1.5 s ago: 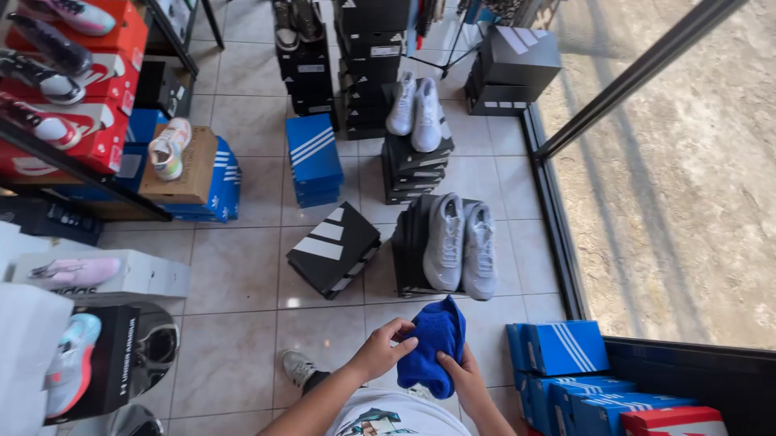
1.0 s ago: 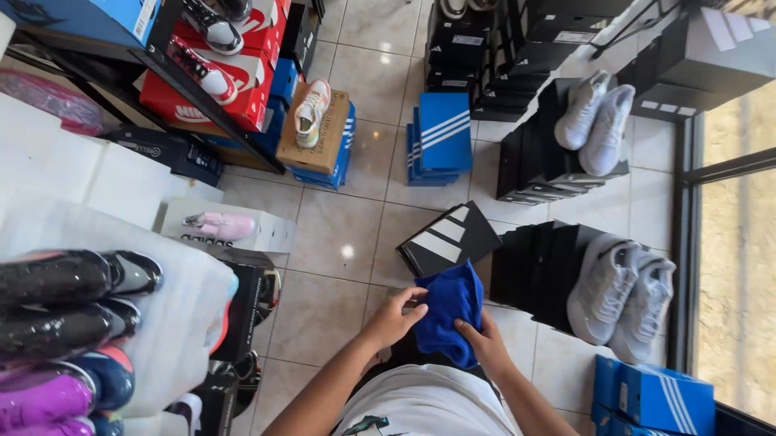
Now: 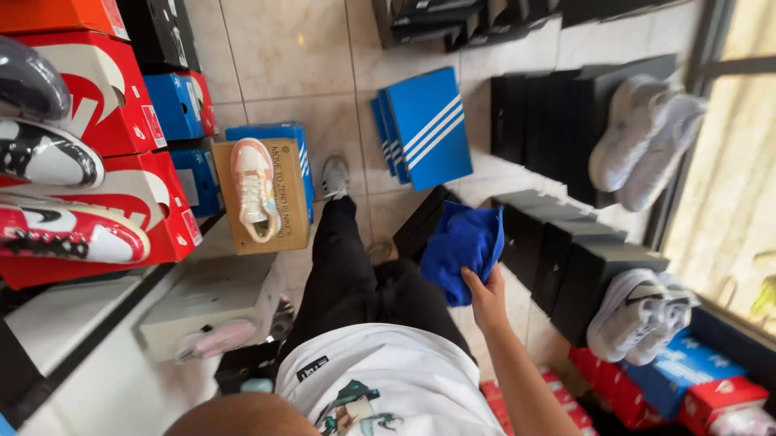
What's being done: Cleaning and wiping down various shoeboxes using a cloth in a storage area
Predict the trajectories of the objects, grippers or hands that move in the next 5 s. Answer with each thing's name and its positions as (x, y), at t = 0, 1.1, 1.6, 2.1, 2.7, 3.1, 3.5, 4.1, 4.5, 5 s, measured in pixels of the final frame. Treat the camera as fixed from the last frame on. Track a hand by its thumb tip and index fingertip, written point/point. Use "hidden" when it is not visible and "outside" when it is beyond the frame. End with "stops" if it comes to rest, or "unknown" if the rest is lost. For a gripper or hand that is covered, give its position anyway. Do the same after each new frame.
blue cleaning cloth: (463, 249) (451, 72) (455, 58) (470, 129) (428, 89) (473, 166) (392, 191) (387, 128) (388, 126) (488, 87)
blue Adidas shoebox with white stripes: (427, 128) (420, 131) (428, 125) (424, 121) (428, 136) (420, 124) (425, 129) (423, 131) (424, 132) (451, 125)
left hand: outside/(466, 435) (407, 87)/(396, 73) (408, 85)/(399, 68) (408, 85)/(404, 73) (407, 95)/(401, 75) (403, 89)/(399, 75) (405, 90)/(402, 75) (389, 123)/(385, 118) (412, 129)/(396, 131) (494, 92)/(490, 73)
right hand: (462, 272)/(472, 255) (435, 92)/(447, 69) (444, 57)/(448, 52) (441, 145)/(453, 132) (414, 109)/(417, 97) (475, 165)/(474, 163) (401, 193)/(394, 187) (441, 122)/(460, 113) (441, 123)/(463, 115) (482, 155)/(509, 116)

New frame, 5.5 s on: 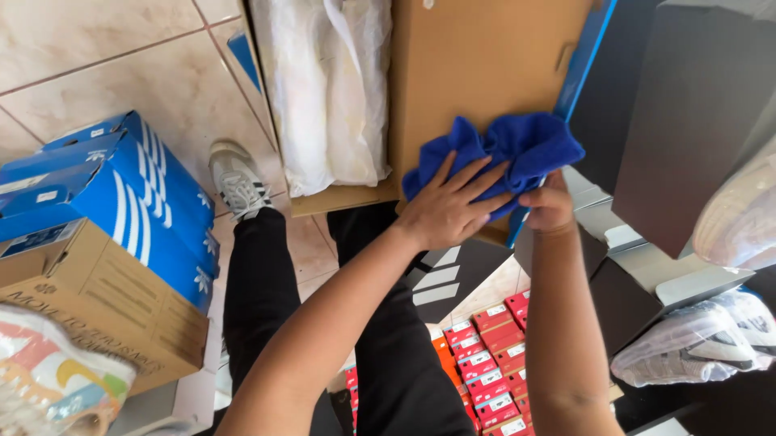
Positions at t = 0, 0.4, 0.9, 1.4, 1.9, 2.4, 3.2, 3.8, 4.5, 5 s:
blue cleaning cloth: (500, 160) (480, 108) (481, 101) (200, 194) (245, 193) outside outside outside (675, 363) (648, 236)
blue Adidas shoebox with white stripes: (406, 97) (403, 110) (398, 122) (321, 120) (339, 106) (365, 389) outside outside (654, 328) (630, 233)
left hand: (487, 209)/(512, 193) (503, 160)/(519, 145) (494, 150)/(521, 133) (116, 186)/(184, 209) (284, 146)/(244, 96) outside outside outside (689, 366)/(686, 337) (657, 242)/(659, 223)
right hand: (527, 204)/(530, 144) (509, 207)/(528, 143) (505, 215)/(523, 149) (298, 245)/(296, 181) (352, 123)/(375, 104) outside/(445, 398) outside outside (672, 384)/(660, 364) (637, 268)/(628, 263)

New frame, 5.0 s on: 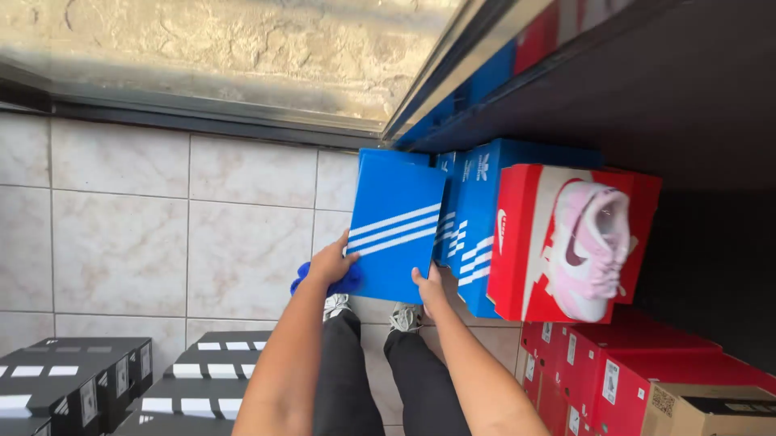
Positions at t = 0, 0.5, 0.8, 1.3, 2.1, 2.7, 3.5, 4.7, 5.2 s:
blue cleaning cloth: (325, 280) (345, 258) (335, 267) (378, 331) outside outside outside outside outside
blue Adidas shoebox with white stripes: (394, 230) (402, 211) (402, 208) (389, 187) (389, 187) (389, 187) hidden hidden hidden
left hand: (356, 253)/(347, 231) (367, 234)/(357, 217) (358, 240)/(348, 217) (357, 398)/(328, 314) outside outside outside outside outside
right hand: (413, 268)/(428, 254) (424, 244)/(444, 234) (424, 246)/(444, 233) (386, 324)/(391, 281) outside outside outside outside outside

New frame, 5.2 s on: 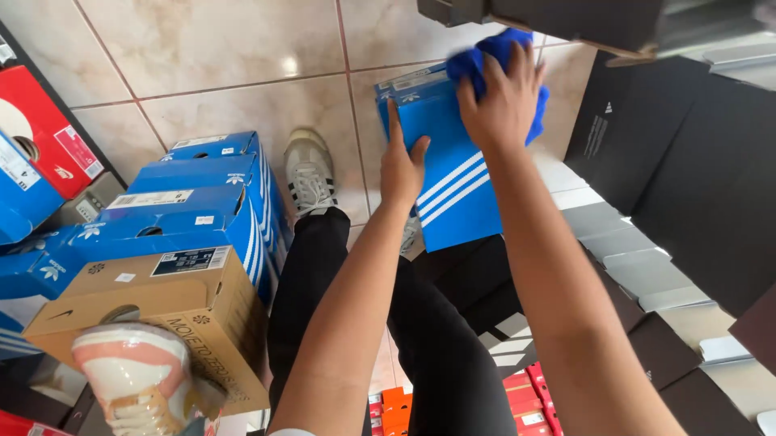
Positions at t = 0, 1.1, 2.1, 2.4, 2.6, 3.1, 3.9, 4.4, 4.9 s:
blue cleaning cloth: (500, 75) (534, 126) (393, 276) (418, 251) (384, 217) (406, 164) (409, 170) (545, 158) (582, 199)
blue Adidas shoebox with white stripes: (451, 163) (460, 161) (464, 163) (486, 179) (479, 178) (460, 172) (468, 199) (490, 188) (489, 176)
left hand: (425, 138)/(388, 103) (420, 137)/(394, 112) (421, 136)/(381, 115) (450, 229)/(433, 203) (363, 196)/(357, 184) (403, 139)/(393, 131) (427, 181)/(424, 180) (551, 168)/(561, 143) (623, 203)/(618, 159)
right hand: (463, 75)/(480, 57) (550, 101)/(520, 103) (433, 255)/(435, 243) (440, 244)/(429, 216) (468, 200)/(488, 183) (462, 184)/(515, 155) (486, 185)/(508, 161) (552, 267)/(543, 215) (596, 227)/(568, 209)

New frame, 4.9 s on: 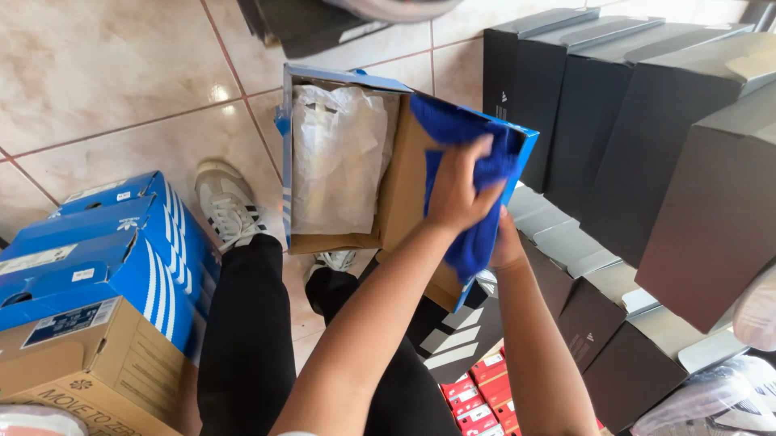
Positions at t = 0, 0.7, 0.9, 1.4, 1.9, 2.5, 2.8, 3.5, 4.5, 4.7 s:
blue cleaning cloth: (473, 182) (413, 149) (402, 219) (247, 204) (284, 244) outside outside outside outside outside
blue Adidas shoebox with white stripes: (390, 176) (389, 170) (407, 172) (366, 144) (376, 178) outside outside outside outside outside
left hand: (509, 179)/(494, 139) (429, 135)/(418, 115) (412, 225)/(415, 196) (277, 160)/(243, 181) (330, 217)/(307, 190) outside outside outside outside outside
right hand: (509, 206)/(483, 193) (495, 226)/(473, 205) (492, 209)/(485, 191) (405, 149)/(449, 143) (402, 196)/(412, 180) outside outside outside outside outside

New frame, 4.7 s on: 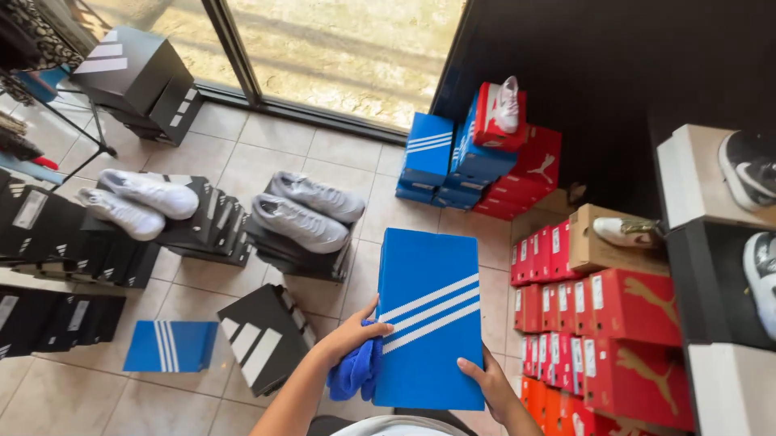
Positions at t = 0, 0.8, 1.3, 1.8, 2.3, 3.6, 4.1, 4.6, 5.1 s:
blue cleaning cloth: (355, 368) (395, 232) (389, 160) (405, 164) (420, 132) (397, 178) (379, 311) (259, 395) outside
blue Adidas shoebox with white stripes: (429, 319) (451, 188) (430, 137) (438, 142) (432, 137) (432, 137) (432, 137) hidden hidden
left hand: (392, 330)/(377, 297) (420, 203)/(415, 203) (408, 145)/(403, 144) (418, 152)/(413, 150) (412, 124)/(413, 124) (407, 198)/(383, 205) (391, 324)/(357, 337) (280, 404)/(256, 414) outside
right hand: (459, 359)/(468, 337) (474, 213)/(478, 211) (445, 151)/(453, 154) (450, 159)/(462, 161) (439, 142)/(449, 137) (410, 174)/(393, 178) (398, 310)/(359, 315) (278, 391)/(234, 404) outside

